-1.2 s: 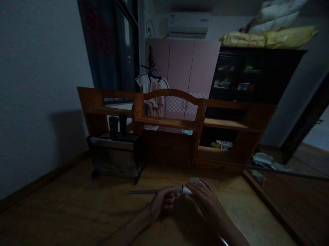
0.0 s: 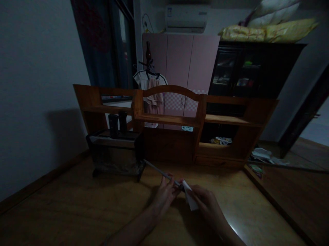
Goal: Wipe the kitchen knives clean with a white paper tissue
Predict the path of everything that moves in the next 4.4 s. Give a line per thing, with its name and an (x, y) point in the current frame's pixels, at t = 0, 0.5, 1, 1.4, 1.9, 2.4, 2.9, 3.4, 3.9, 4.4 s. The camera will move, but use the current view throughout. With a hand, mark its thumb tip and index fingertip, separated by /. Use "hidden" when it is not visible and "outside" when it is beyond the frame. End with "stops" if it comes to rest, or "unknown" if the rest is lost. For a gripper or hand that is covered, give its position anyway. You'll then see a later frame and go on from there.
white paper tissue: (190, 195) (187, 192) (189, 187) (183, 191) (181, 190) (185, 197) (199, 205) (185, 195) (190, 202) (199, 203)
left hand: (175, 177)/(172, 175) (175, 178)/(175, 178) (178, 180)/(179, 180) (176, 179)/(177, 179) stops
right hand: (191, 192)/(186, 197) (193, 196)/(185, 185) (196, 192)/(189, 180) (191, 197)/(184, 185) (193, 200)/(183, 188) (193, 204)/(184, 194) (209, 212)/(200, 206) (191, 203)/(183, 194) (199, 208)/(190, 196) (208, 208)/(199, 200)

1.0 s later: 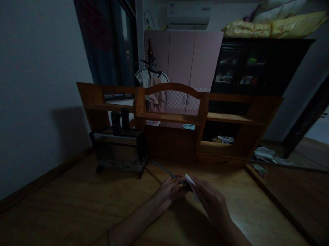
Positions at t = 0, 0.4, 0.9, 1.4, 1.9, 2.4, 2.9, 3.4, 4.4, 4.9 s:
white paper tissue: (191, 184) (184, 188) (183, 187) (187, 194) (200, 202) (186, 192) (192, 198) (200, 200) (212, 183) (214, 179)
right hand: (197, 189)/(191, 177) (192, 194)/(185, 182) (194, 196)/(184, 185) (194, 200)/(186, 190) (210, 208)/(201, 203) (192, 199)/(185, 190) (200, 205)/(192, 193) (209, 205)/(201, 196) (217, 175)/(210, 172) (227, 168)/(212, 168)

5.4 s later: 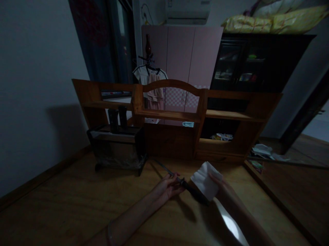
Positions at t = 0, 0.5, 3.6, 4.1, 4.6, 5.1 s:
white paper tissue: (207, 180) (194, 193) (189, 193) (182, 184) (187, 189) (191, 192)
left hand: (177, 176)/(177, 175) (178, 175)/(178, 174) (183, 184)/(180, 174) (178, 173)/(178, 172) (176, 173)/(176, 171) (176, 174)/(176, 171)
right hand: (211, 174)/(204, 171) (198, 191)/(187, 182) unknown

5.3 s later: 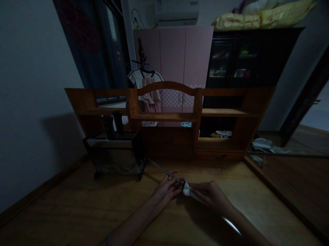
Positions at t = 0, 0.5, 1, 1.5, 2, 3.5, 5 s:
white paper tissue: (189, 191) (191, 195) (187, 186) (194, 196) (199, 184) (195, 199) (190, 183)
left hand: (176, 176)/(177, 172) (176, 176)/(176, 173) (177, 177)/(177, 174) (177, 177)/(177, 174) (178, 179)/(176, 174) (178, 178)/(171, 165) (177, 175)/(170, 163)
right hand: (193, 191)/(186, 186) (197, 195)/(190, 193) (196, 188)/(187, 180) (201, 197)/(193, 195) (203, 182)/(197, 181) (195, 195)/(196, 197) (197, 184)/(188, 178)

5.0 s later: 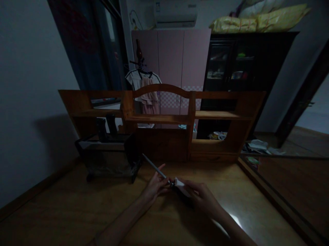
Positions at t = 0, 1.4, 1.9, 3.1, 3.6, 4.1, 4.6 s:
honing steel with black handle: (166, 178) (166, 179) (167, 179) (169, 182) (169, 184) stops
white paper tissue: (181, 186) (188, 198) (175, 187) (175, 193) (178, 196) (185, 189) (178, 194)
left hand: (169, 177)/(164, 165) (169, 178)/(164, 167) (169, 178)/(166, 168) (174, 186)/(169, 172) (173, 186)/(169, 177) (173, 185)/(168, 174) (172, 182)/(170, 172)
right hand: (187, 187)/(179, 181) (196, 201)/(189, 200) (182, 193)/(174, 184) (184, 199)/(172, 189) (189, 203)/(176, 196) (188, 184)/(183, 184) (184, 198)/(176, 193)

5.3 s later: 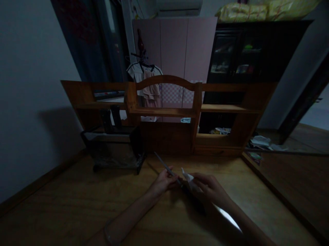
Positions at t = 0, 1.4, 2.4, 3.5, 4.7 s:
white paper tissue: (189, 180) (181, 183) (181, 189) (178, 185) (187, 204)
left hand: (178, 175)/(173, 167) (178, 178)/(171, 164) (177, 177)/(172, 166) (174, 170)/(173, 165) (177, 173)/(170, 162)
right hand: (194, 181)/(187, 179) (190, 187)/(181, 181) (189, 195)/(180, 190) (189, 191)/(180, 184) (199, 203)/(192, 209)

